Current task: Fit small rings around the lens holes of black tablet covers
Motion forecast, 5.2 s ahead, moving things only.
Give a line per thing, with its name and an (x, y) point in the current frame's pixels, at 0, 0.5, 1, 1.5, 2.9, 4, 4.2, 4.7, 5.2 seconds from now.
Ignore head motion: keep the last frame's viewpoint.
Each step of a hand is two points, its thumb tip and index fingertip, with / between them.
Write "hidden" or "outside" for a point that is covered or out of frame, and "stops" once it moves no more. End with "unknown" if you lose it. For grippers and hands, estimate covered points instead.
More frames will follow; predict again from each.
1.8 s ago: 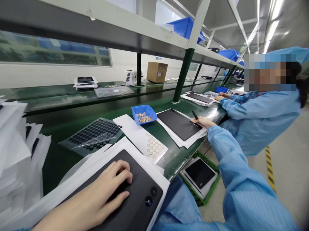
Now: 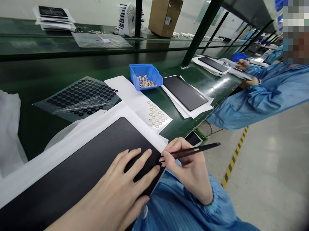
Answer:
black tweezers: (191, 151) (190, 151) (188, 149) (189, 144) (189, 144) (141, 68) (142, 65) (143, 64) (148, 56)
left hand: (139, 191)/(161, 173) (134, 188)/(160, 168) (136, 186)/(156, 166) (135, 185)/(157, 165) (135, 184)/(156, 165) (132, 182)/(154, 163) (132, 179)/(152, 162) (134, 182)/(155, 162) (133, 177)/(148, 156)
right hand: (163, 151)/(167, 158) (164, 151)/(168, 158) (162, 152)/(166, 160) (162, 152)/(167, 153) (168, 155)/(172, 155) (135, 75)/(137, 71) (136, 73)/(137, 72) (136, 69)/(138, 69) (145, 67)/(144, 73)

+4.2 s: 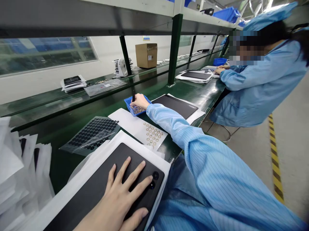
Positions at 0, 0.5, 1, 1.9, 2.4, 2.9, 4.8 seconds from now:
black tweezers: (133, 98) (135, 97) (134, 93) (176, 170) (181, 159) (186, 147) (198, 93)
black tablet cover with white sheet: (109, 192) (109, 192) (109, 192) (112, 218) (115, 217) (118, 206) (176, 104)
left hand: (136, 200)/(152, 178) (137, 202)/(153, 178) (136, 196)/(147, 173) (103, 152)/(102, 159) (103, 152)/(103, 157) (85, 158)/(85, 165) (127, 172)/(134, 170)
right hand: (130, 105)/(131, 103) (130, 102)/(132, 101) (135, 100)/(135, 104) (157, 177)/(160, 168) unknown

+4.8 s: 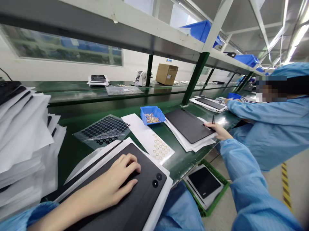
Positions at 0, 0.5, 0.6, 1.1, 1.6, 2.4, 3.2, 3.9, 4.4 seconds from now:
black tweezers: (213, 121) hidden hidden hidden (182, 167) (181, 160) (176, 161) stops
left hand: (133, 178)/(139, 178) (133, 177)/(139, 177) (133, 177)/(139, 177) (134, 179)/(141, 178) (140, 201)/(156, 192) (132, 206)/(157, 194) (132, 208)/(158, 193) (130, 208)/(157, 192) (143, 206)/(157, 193)

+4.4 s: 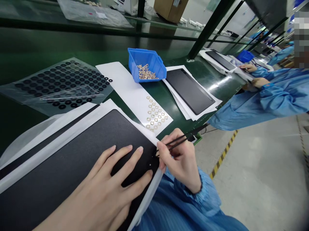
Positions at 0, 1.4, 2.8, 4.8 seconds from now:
black tweezers: (182, 139) (188, 141) (148, 47) hidden
black tablet cover with white sheet: (80, 176) (80, 176) (80, 176) (77, 131)
left hand: (133, 189)/(151, 172) (135, 189)/(154, 172) (114, 178)/(145, 168) unknown
right hand: (156, 142)/(163, 152) (161, 149)/(165, 150) (135, 51)/(137, 56) unknown

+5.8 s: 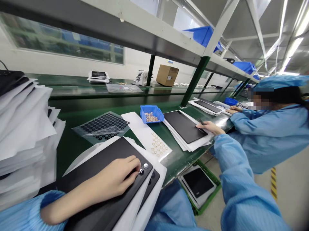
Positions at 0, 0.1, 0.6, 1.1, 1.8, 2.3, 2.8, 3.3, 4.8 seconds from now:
black tweezers: (201, 123) (208, 121) (173, 160) (166, 157) (165, 157) (165, 156) (163, 157) (164, 156) (162, 152)
left hand: (135, 170)/(134, 178) (135, 170)/(134, 178) (136, 173)/(147, 171) (140, 178)/(149, 172) (140, 179)/(148, 173) (139, 178)/(148, 173) (139, 179)/(148, 175) stops
right hand: (195, 120)/(200, 123) (200, 116)/(203, 121) (156, 158)/(158, 160) (150, 158)/(153, 161) (149, 159)/(153, 163) (149, 159)/(154, 163) (149, 159)/(152, 163) (149, 160)/(154, 163) (148, 157)/(148, 162)

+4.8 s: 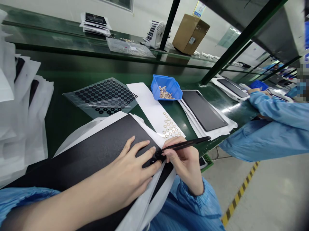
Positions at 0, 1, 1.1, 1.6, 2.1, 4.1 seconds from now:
black tweezers: (184, 144) (184, 141) (191, 139) (190, 146) (195, 138) (148, 120)
black tablet cover with white sheet: (94, 166) (94, 166) (94, 166) (94, 166) (94, 166) (116, 142)
left hand: (150, 173)/(161, 164) (150, 172)/(161, 164) (151, 173)/(160, 165) (145, 174)/(162, 168) (142, 171)/(164, 168) unknown
right hand: (164, 147)/(162, 152) (172, 142)/(170, 150) (179, 137)/(176, 146) (171, 155)/(168, 152) (179, 149)/(174, 150) (143, 141)/(149, 133)

